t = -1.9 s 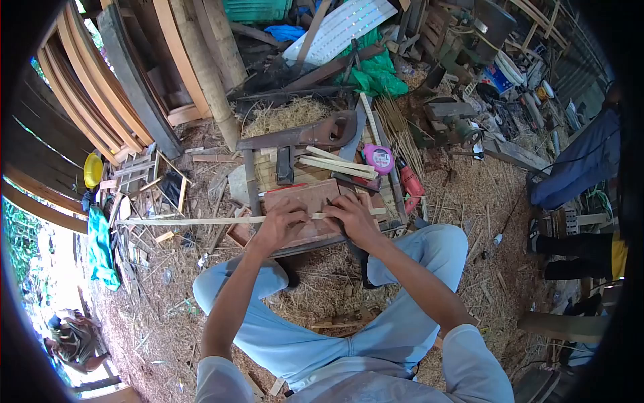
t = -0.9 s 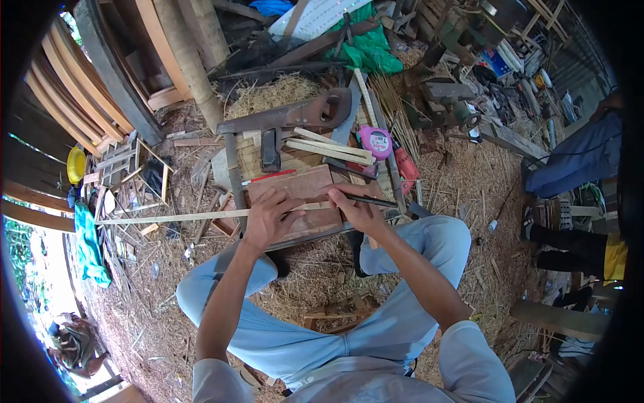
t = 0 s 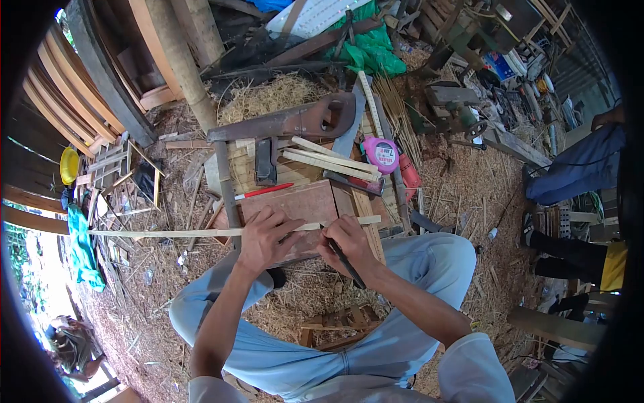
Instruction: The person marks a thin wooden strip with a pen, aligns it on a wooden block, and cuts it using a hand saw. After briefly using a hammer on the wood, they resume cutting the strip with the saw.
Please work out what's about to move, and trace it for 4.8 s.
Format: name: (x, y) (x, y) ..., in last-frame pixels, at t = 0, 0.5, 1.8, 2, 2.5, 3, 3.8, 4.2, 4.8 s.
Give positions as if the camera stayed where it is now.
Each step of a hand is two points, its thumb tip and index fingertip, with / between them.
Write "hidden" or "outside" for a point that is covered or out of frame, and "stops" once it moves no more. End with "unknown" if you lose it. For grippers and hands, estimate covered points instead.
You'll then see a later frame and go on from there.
long thin wooden strip: (234, 232) (234, 232) (210, 236) (214, 236) (225, 242) (227, 238) (212, 234) (257, 214) (255, 215)
black pen: (344, 259) (340, 268) (349, 245) (350, 244) (382, 174) hidden hidden hidden hidden
short wooden strip: (284, 229) (283, 229) (260, 184) (267, 169) stops
left hand: (299, 233)/(302, 219) (298, 235)/(303, 219) (291, 191)/(295, 175) (289, 206)/(296, 186) (303, 230)/(305, 215) (306, 231)/(308, 217) (269, 226)/(269, 214) (259, 220)/(258, 206) (275, 211)/(275, 188)
right hand: (324, 239)/(331, 239) (323, 245)/(327, 243) (327, 230)/(325, 219) (331, 225)/(327, 214) (374, 196)/(378, 191) (330, 160)/(328, 149) (359, 216)/(362, 202) (420, 180)/(418, 163) (313, 133)/(311, 114)

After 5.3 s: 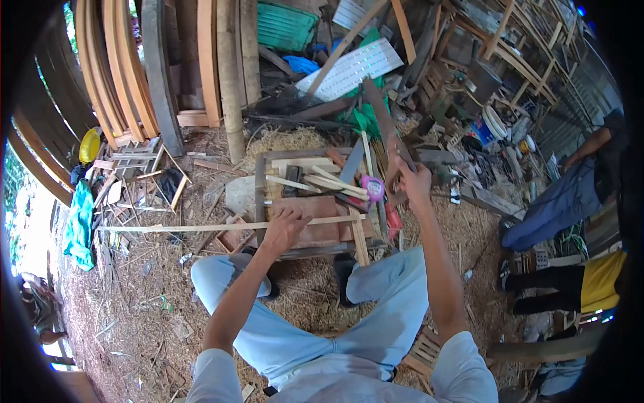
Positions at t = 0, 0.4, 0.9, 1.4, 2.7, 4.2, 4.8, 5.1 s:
long thin wooden strip: (233, 227) (248, 228) (262, 223) (275, 223) (288, 222) (281, 224) (280, 223) (276, 224)
hand saw with wooden handle: (388, 136) (343, 211) (338, 226) (336, 229) (331, 243) (334, 237) (335, 245) (333, 229)
left hand: (302, 224)/(311, 213) (306, 221)/(309, 214) (318, 219)/(317, 213) (317, 227)/(323, 222) stops
right hand: (393, 160)/(399, 161) (356, 252)/(359, 244) (344, 258)/(354, 243) (341, 263)/(354, 245) (340, 286)/(354, 265) (338, 271)/(350, 253) (342, 283)/(353, 265) (338, 267)/(348, 252)

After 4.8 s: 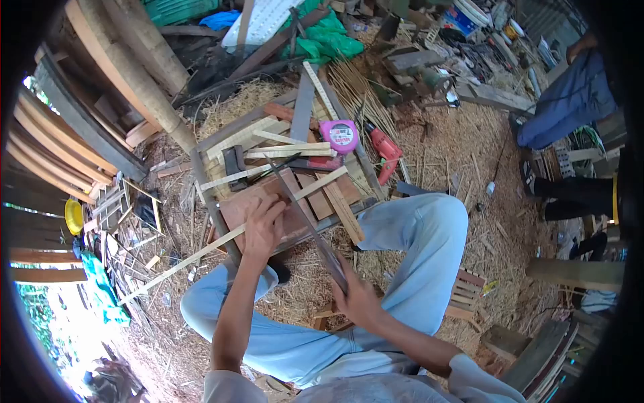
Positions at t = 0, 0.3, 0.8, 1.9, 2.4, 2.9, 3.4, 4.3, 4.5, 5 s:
long thin wooden strip: (235, 233) (232, 236) (223, 239) (226, 239) (219, 243) (220, 241) (223, 240) (230, 235) stops
hand saw with wooden handle: (312, 230) (303, 209) (305, 213) (324, 232) (287, 195) (290, 202) (287, 192) (295, 203) (301, 214) (299, 208)
right hand: (333, 281)/(342, 252) (323, 260)/(332, 233) (323, 258)/(332, 228) (352, 277)/(358, 249) (310, 241)/(310, 210) (306, 234)/(304, 207) (307, 231)/(306, 199) (311, 246)/(314, 214) (320, 261)/(325, 234) (311, 246)/(318, 215)

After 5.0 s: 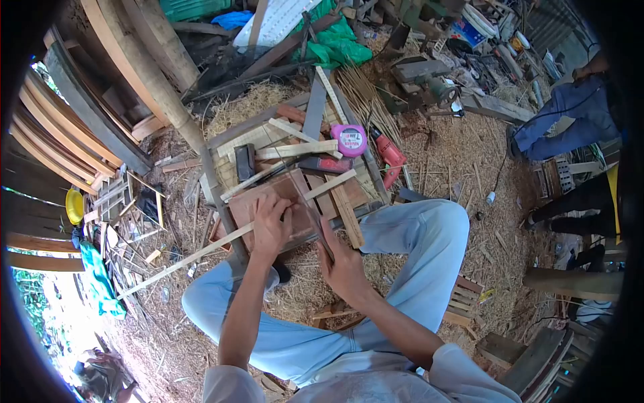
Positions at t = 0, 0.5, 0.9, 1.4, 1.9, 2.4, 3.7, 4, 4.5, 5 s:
hand saw with wooden handle: (309, 207) (331, 231) (331, 226) (329, 227) (333, 209) (313, 197) (302, 202) (321, 222) stops
left hand: (291, 204)/(289, 202) (288, 196)/(285, 194) (289, 197)/(285, 192) (285, 197)/(283, 192) (286, 196)/(283, 193) (289, 194)/(287, 188) (281, 204)/(285, 198) stops
right hand: (319, 245)/(328, 214) (354, 272)/(357, 243) (360, 275)/(363, 248) (357, 276)/(363, 244) (365, 265)/(375, 236) (338, 240)/(345, 219) (330, 251)/(339, 221) (346, 272)/(354, 245) stops

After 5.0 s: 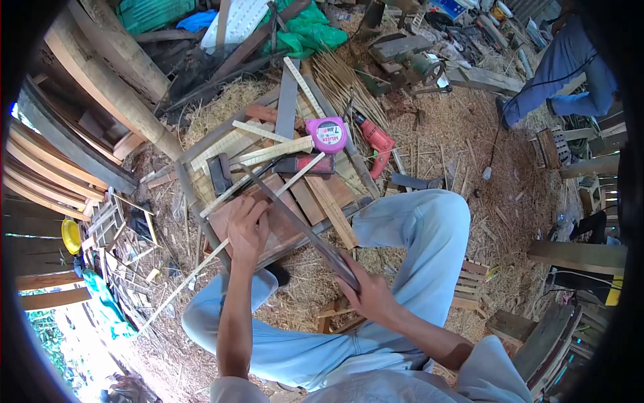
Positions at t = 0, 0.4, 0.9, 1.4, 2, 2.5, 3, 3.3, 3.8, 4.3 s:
hand saw with wooden handle: (307, 232) (291, 220) (299, 225) (310, 235) (285, 209) (284, 206) (283, 205) (313, 238) (304, 229) (291, 216)
right hand: (338, 281)/(344, 250) (326, 274)/(332, 242) (335, 280)/(340, 248) (342, 285)/(350, 252) (319, 259)/(324, 228) (318, 254)/(322, 221) (315, 254)/(319, 223) (343, 292)/(349, 260) (334, 276)/(339, 243) (321, 261)/(327, 228)

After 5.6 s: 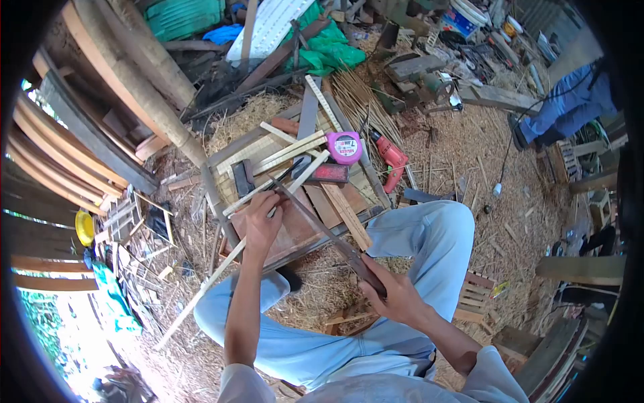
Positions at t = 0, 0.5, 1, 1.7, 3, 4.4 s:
hand saw with wooden handle: (330, 236) (325, 211) (315, 220) (315, 233) (319, 243) (322, 247)
left hand: (281, 204)/(279, 194) (288, 208)/(286, 201) (289, 212)/(290, 205) (282, 218)/(287, 212) (282, 215)/(286, 210) (287, 214)/(288, 207)
right hand: (362, 286)/(364, 253) (354, 262)/(364, 237) (333, 259)/(344, 237) (338, 283)/(346, 256) (342, 296)/(351, 268) (344, 297)/(352, 271)

